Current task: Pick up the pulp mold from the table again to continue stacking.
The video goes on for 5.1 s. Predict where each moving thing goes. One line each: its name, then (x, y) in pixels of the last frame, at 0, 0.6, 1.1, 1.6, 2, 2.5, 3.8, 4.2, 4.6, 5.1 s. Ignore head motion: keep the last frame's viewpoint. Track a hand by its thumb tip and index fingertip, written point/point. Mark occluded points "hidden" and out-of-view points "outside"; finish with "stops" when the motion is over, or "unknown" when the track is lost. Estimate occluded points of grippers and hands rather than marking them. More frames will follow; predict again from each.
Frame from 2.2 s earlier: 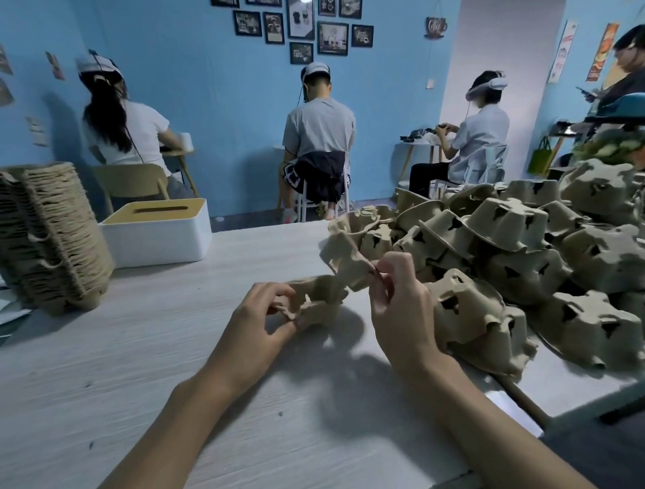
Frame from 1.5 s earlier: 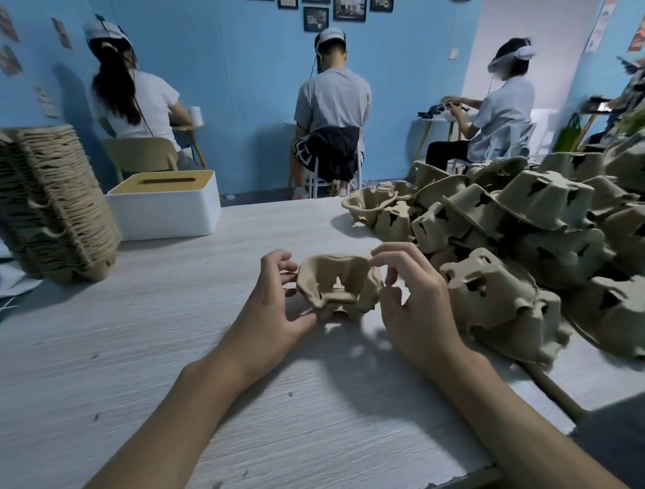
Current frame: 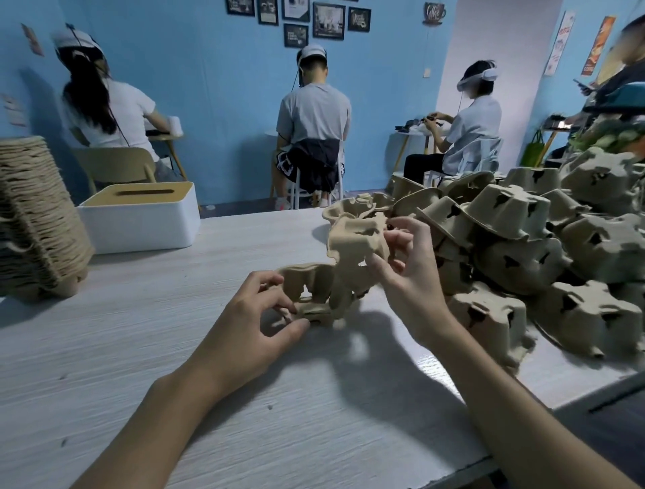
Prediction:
stack of nested pulp molds: (310, 292) (295, 290) (321, 299) (325, 320) (327, 303) (328, 302) (311, 292) (300, 288) (312, 304) (368, 284)
brown pulp mold: (358, 249) (361, 282) (352, 249) (325, 294) hidden hidden hidden hidden hidden hidden
brown pulp mold: (491, 325) (491, 325) (491, 325) (491, 325) (472, 322) (448, 348) (402, 286) (344, 236) (316, 269) hidden
left hand: (308, 326)/(295, 323) (291, 320)/(282, 318) (315, 334)/(307, 312) (322, 346)/(295, 267) (321, 339)/(311, 306) (325, 335)/(312, 302) (308, 322)/(298, 291) (299, 314)/(282, 273) (312, 322)/(279, 249) (364, 313)/(354, 280)
right hand: (365, 256)/(385, 222) (353, 307)/(354, 242) (349, 276)/(377, 244) (339, 303)/(352, 262) (447, 307)/(448, 280) (442, 366)/(418, 303) (383, 296)/(411, 261) (343, 250)/(367, 230) (332, 275)/(347, 242) (468, 234)/(489, 219)

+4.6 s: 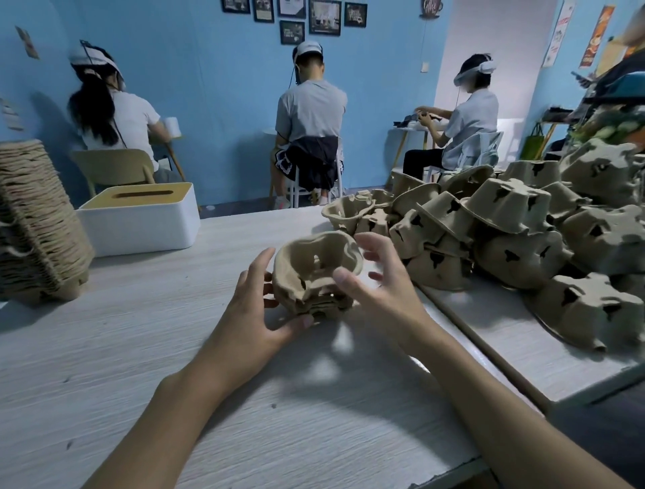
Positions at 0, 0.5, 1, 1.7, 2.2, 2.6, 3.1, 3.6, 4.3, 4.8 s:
stack of nested pulp molds: (314, 302) (370, 281) (373, 280) (373, 292) (371, 278) (373, 276) (373, 275) (372, 279) (371, 291) (375, 291)
brown pulp mold: (509, 207) (516, 203) (482, 186) (374, 262) hidden hidden hidden hidden hidden hidden
brown pulp mold: (448, 216) (448, 216) (448, 216) (448, 216) (448, 216) (448, 216) (451, 209) (398, 218) (364, 254) (368, 253)
left hand: (315, 320)/(280, 248) (366, 310)/(356, 277) (367, 312)/(359, 279) (368, 311)/(340, 260) (363, 310)/(359, 266) (361, 308)/(357, 280) (361, 308)/(358, 278) (361, 309)/(356, 275) (361, 308)/(334, 235) (358, 303)/(343, 234)
right hand: (334, 272)/(348, 239) (470, 229)/(490, 214) (478, 214)/(491, 195) (423, 259)/(408, 255) (416, 276)/(397, 278) (436, 250)/(453, 214) (449, 237)/(452, 216) (421, 247)/(432, 241) (415, 257)/(403, 256) (417, 257)/(410, 252)

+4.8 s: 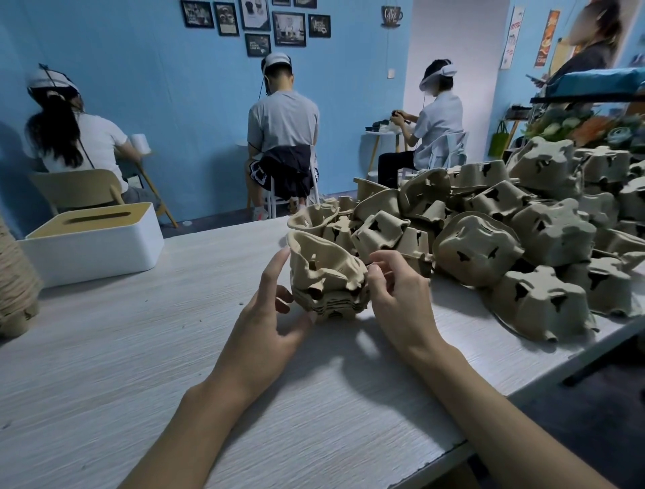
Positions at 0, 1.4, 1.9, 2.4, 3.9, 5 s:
stack of nested pulp molds: (330, 301) (327, 301) (328, 300) (325, 299) (314, 279) (307, 278)
brown pulp mold: (379, 233) (379, 233) (379, 233) (379, 233) (379, 233) (335, 234)
left hand: (316, 314)/(292, 247) (304, 307)/(297, 257) (301, 308)/(302, 243) (294, 314)/(301, 244) (300, 306)/(298, 292) (299, 300)/(294, 288)
right hand: (373, 264)/(366, 259) (368, 263)/(355, 266) (363, 265)/(354, 256) (357, 266)/(353, 255) (374, 263)/(370, 247) (355, 257)/(362, 246)

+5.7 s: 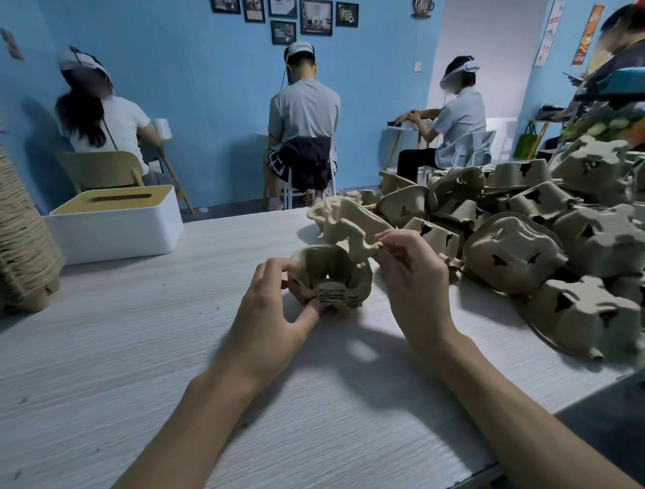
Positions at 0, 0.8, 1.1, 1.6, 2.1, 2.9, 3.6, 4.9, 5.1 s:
brown pulp mold: (435, 240) (426, 240) (424, 238) (404, 248) (339, 248) (338, 250) hidden hidden hidden
brown pulp mold: (398, 263) (398, 263) (398, 263) (398, 263) (398, 263) (398, 263) (435, 271) (390, 282) (387, 282)
left hand: (318, 302)/(303, 273) (320, 303)/(316, 279) (320, 304)/(317, 279) (320, 304)/(317, 280) (328, 306)/(292, 242) (329, 308)/(287, 235) (322, 306)/(319, 282) (314, 306)/(310, 280) (314, 307)/(310, 281)
right hand: (381, 249)/(379, 241) (410, 265)/(422, 235) (412, 260)/(425, 241) (410, 252)/(423, 245) (372, 260)/(371, 250) (369, 260)/(364, 244) (410, 268)/(411, 241) (396, 268)/(398, 243) (388, 270)/(387, 246)

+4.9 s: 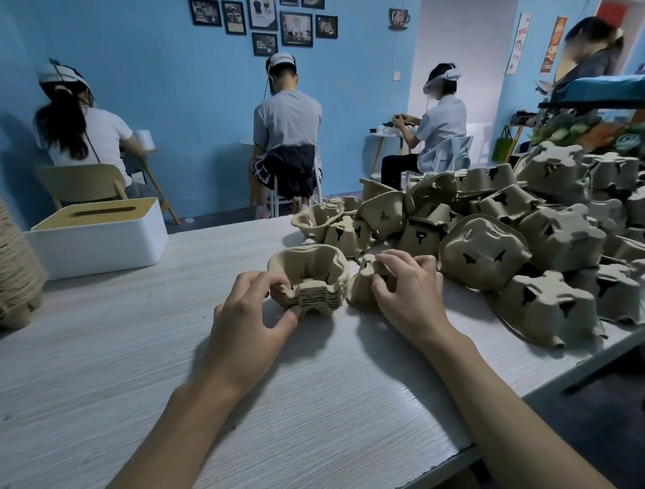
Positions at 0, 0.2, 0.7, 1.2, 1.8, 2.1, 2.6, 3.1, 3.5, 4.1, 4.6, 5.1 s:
stack of nested pulp molds: (308, 279) (308, 279) (309, 280) (308, 280) (298, 275) (293, 275) (285, 285) (284, 280) (261, 266) (245, 266) (226, 267) (234, 267)
brown pulp mold: (371, 284) (368, 284) (372, 261) (376, 260) (368, 261) (356, 224) (287, 243) (278, 256) hidden hidden hidden hidden
brown pulp mold: (315, 221) (315, 221) (315, 221) (315, 221) (315, 221) (315, 221) (315, 221) (315, 221) (315, 221) (302, 221) (303, 261) (307, 264)
left hand: (298, 310)/(293, 285) (298, 310)/(293, 286) (299, 311)/(293, 287) (298, 310)/(291, 288) (291, 305)/(281, 283) (287, 305)/(279, 282) (282, 302)/(252, 259) (283, 301)/(267, 256) (259, 294)/(247, 268) (242, 287)/(237, 267) (222, 285)/(216, 272) (227, 285)/(222, 273)
right hand: (375, 270)/(377, 247) (368, 273)/(367, 250) (377, 274)/(379, 231) (381, 257)/(397, 214) (376, 266)/(377, 246) (368, 252)/(365, 248) (327, 256)/(314, 239) (316, 264)/(306, 263) (310, 250)/(306, 240) (301, 243)/(302, 221) (332, 269)/(318, 261) (317, 270)/(306, 263)

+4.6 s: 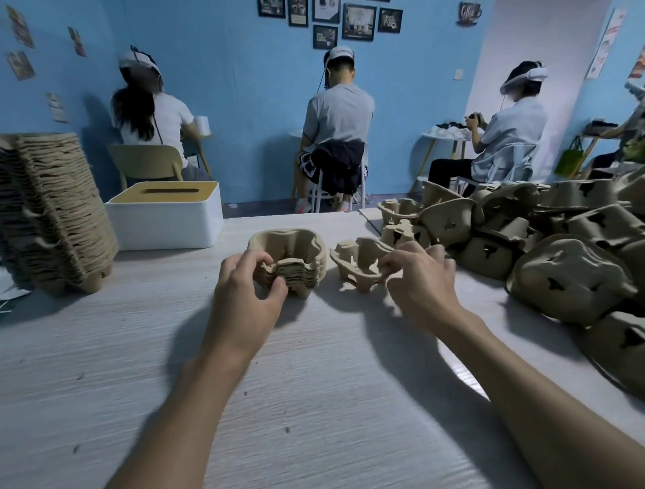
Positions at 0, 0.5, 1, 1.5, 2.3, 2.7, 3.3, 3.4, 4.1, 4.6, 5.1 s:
stack of nested pulp molds: (287, 260) (295, 261) (299, 262) (334, 280) (343, 269) (344, 269) (344, 269) (345, 269) (344, 269) (345, 270) (345, 278)
brown pulp mold: (361, 262) (367, 266) (397, 225) (347, 230) hidden hidden hidden hidden hidden hidden hidden
brown pulp mold: (446, 221) (446, 221) (446, 221) (446, 221) (460, 214) (446, 231) (435, 231) (433, 232) (422, 217) (384, 221) (344, 238)
left hand: (281, 277)/(276, 263) (286, 279)/(283, 265) (290, 282)/(287, 269) (327, 294)/(298, 247) (331, 293)/(327, 266) (333, 294)/(327, 265) (332, 293)/(328, 265) (333, 293)/(328, 265) (333, 294)/(327, 265) (334, 294)/(327, 264) (337, 292)/(295, 230)
right hand: (391, 274)/(376, 264) (378, 274)/(365, 266) (392, 245)/(386, 248) (380, 251)/(371, 247) (424, 226)/(423, 199) (437, 225)/(435, 212) (419, 221)/(425, 228) (414, 216)/(421, 229) (430, 207)/(424, 207) (416, 226)/(410, 218) (392, 230)/(381, 215)

